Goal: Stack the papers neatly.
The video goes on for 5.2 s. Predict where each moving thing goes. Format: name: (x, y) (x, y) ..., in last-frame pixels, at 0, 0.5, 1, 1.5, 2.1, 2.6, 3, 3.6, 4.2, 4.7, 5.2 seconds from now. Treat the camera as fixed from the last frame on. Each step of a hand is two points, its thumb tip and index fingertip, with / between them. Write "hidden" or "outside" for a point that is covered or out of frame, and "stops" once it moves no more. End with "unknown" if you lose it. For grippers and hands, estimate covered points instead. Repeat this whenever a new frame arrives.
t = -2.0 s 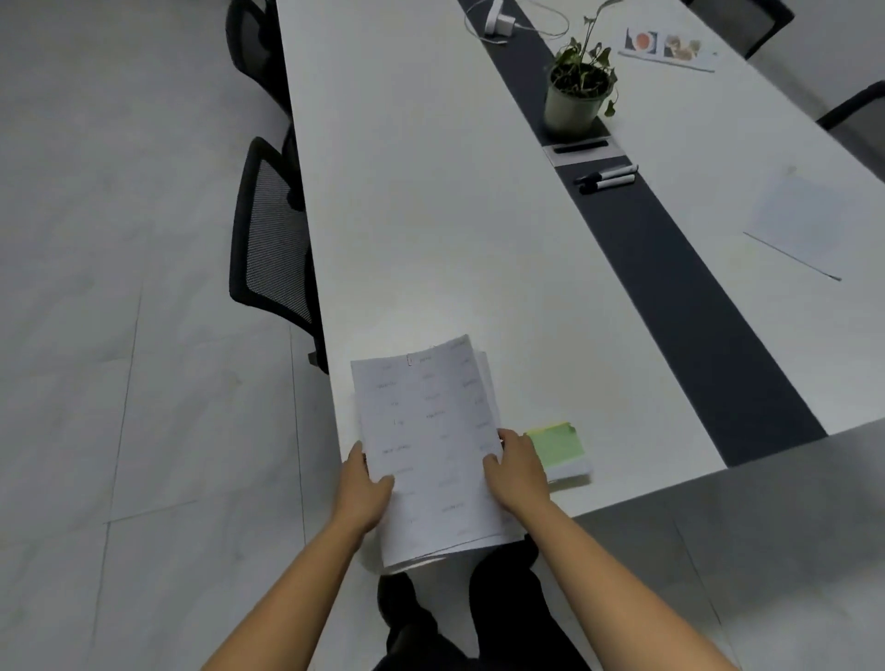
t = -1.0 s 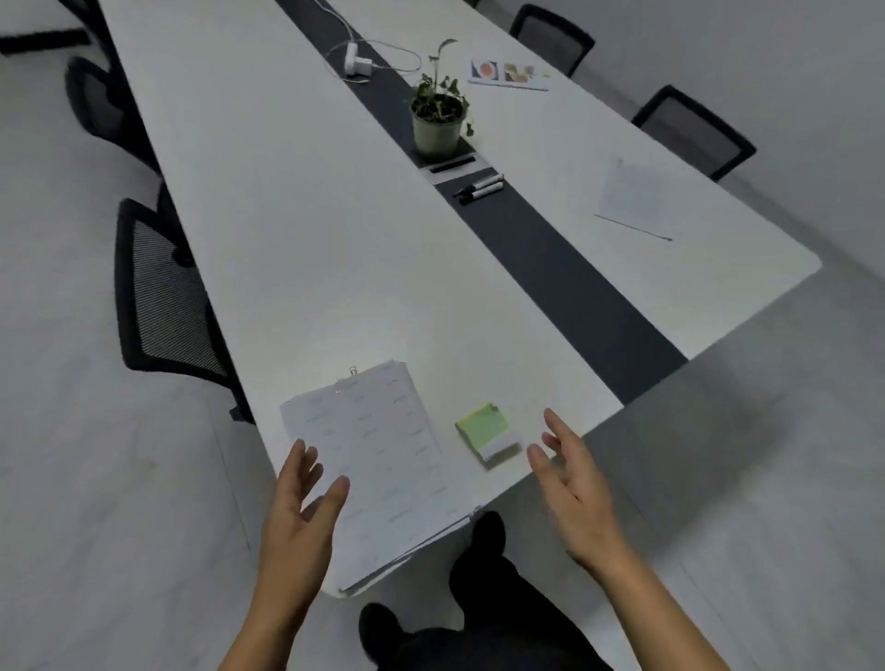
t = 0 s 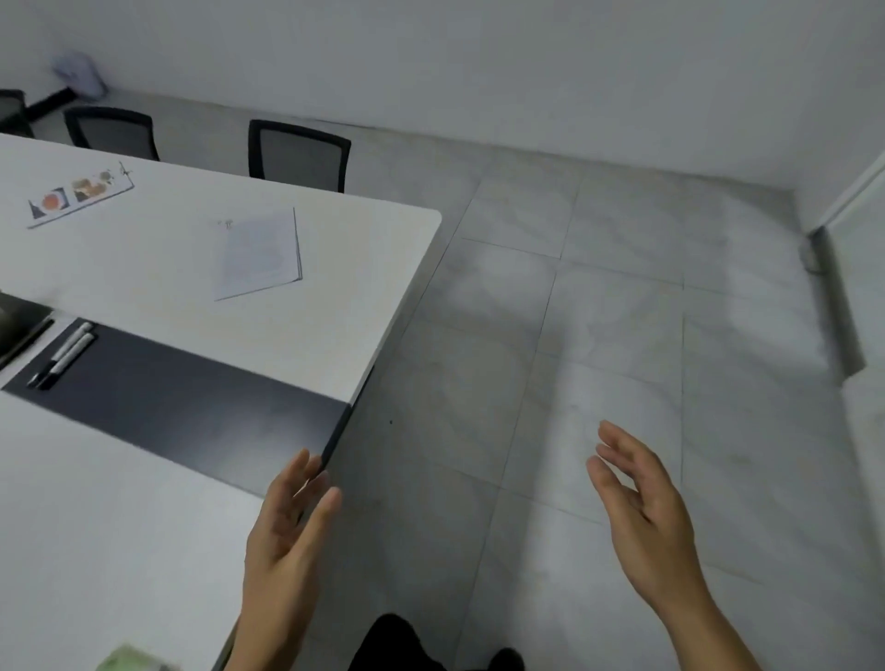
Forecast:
clipped papers with food photos: (79, 192) (79, 192) (79, 192) (79, 192) (79, 192) (79, 192) (79, 192) (79, 192) (85, 211) (110, 187) (122, 187)
left hand: (335, 494)/(315, 449) (446, 207)/(427, 189) (465, 100)/(454, 84) (403, 56)/(390, 41) outside (238, 6)/(220, 3) (198, 48)/(181, 46) (130, 102)/(120, 111) (152, 128)/(155, 141) (146, 115)/(151, 128) (179, 88)/(186, 95)
right hand: (596, 464)/(599, 426) (583, 216)/(587, 196) (568, 107)/(573, 98) (474, 22)/(472, 14) outside outside (188, 29)/(175, 28) (102, 85)/(87, 90) (126, 172)/(125, 176) (142, 163)/(142, 169) (146, 170)/(146, 179)

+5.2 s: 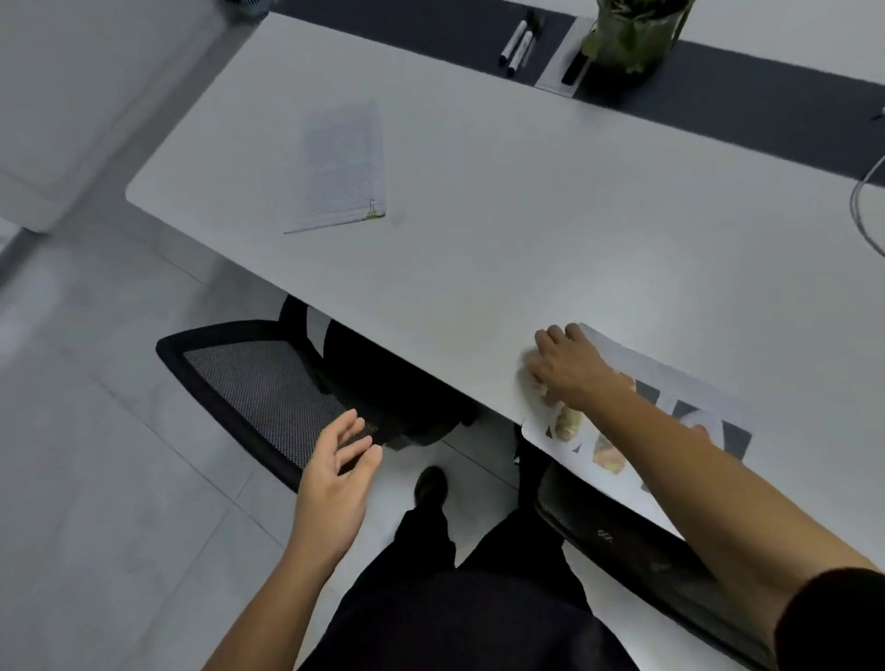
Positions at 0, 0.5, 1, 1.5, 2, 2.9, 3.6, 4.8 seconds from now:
clipped papers with food photos: (639, 426) (481, 362) (366, 347) (360, 324) (346, 312) (349, 306) (313, 301) outside
clipped document with dense text: (336, 166) (336, 166) (336, 166) (331, 166) (275, 207) (290, 266) (255, 259) outside
left hand: (374, 444)/(357, 406) (216, 383)/(202, 342) (198, 306)/(193, 270) (296, 225)/(308, 201) (305, 219)/(310, 197) (272, 201)/(253, 201) (206, 256)/(213, 257) outside
right hand: (550, 390)/(545, 364) (454, 362)/(444, 328) (375, 348)/(377, 316) (374, 308)/(381, 292) (364, 268)/(374, 266) (357, 280)/(407, 315) (318, 312)/(315, 309) outside

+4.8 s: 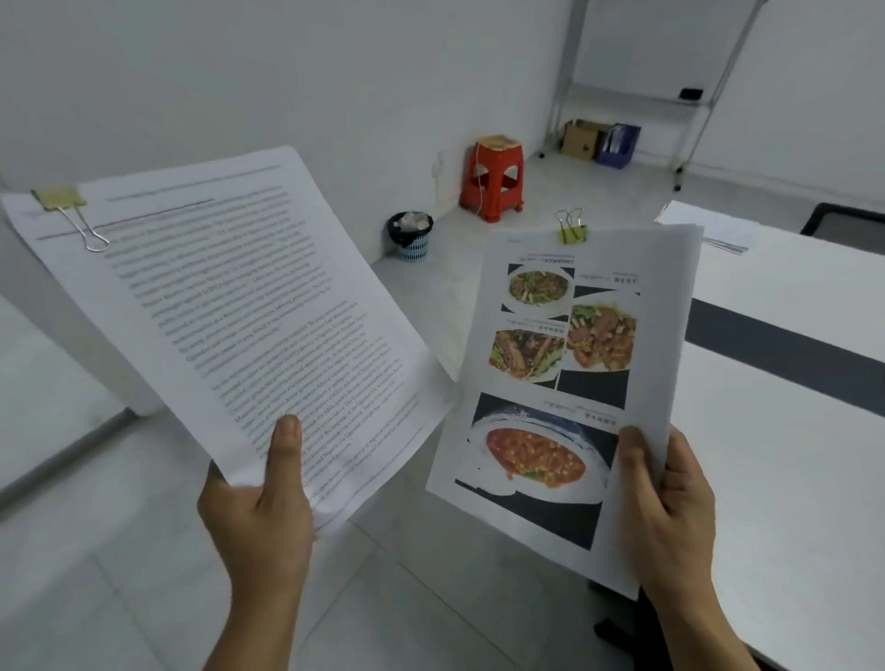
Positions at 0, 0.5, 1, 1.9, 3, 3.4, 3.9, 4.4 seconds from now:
clipped papers with food photos: (560, 394) (497, 259) (500, 168) (650, 115) (702, 216) (700, 214) (695, 146) (695, 146)
clipped document with dense text: (242, 332) (347, 134) (417, 89) (618, 57) (746, 94) (749, 100) (742, 120) (721, 158)
left hand: (296, 423)/(261, 396) (350, 200)/(340, 180) (414, 132)/(413, 118) (601, 82)/(601, 78) (723, 107)/(728, 104) (728, 115)/(734, 112) (733, 138)/(741, 148) (692, 176)/(708, 179)
right hand: (630, 437)/(621, 425) (520, 267)/(518, 257) (512, 167)/(511, 160) (658, 116)/(660, 113) (689, 223)/(692, 234) (692, 221)/(694, 234) (703, 169)/(712, 172) (685, 197)/(692, 203)

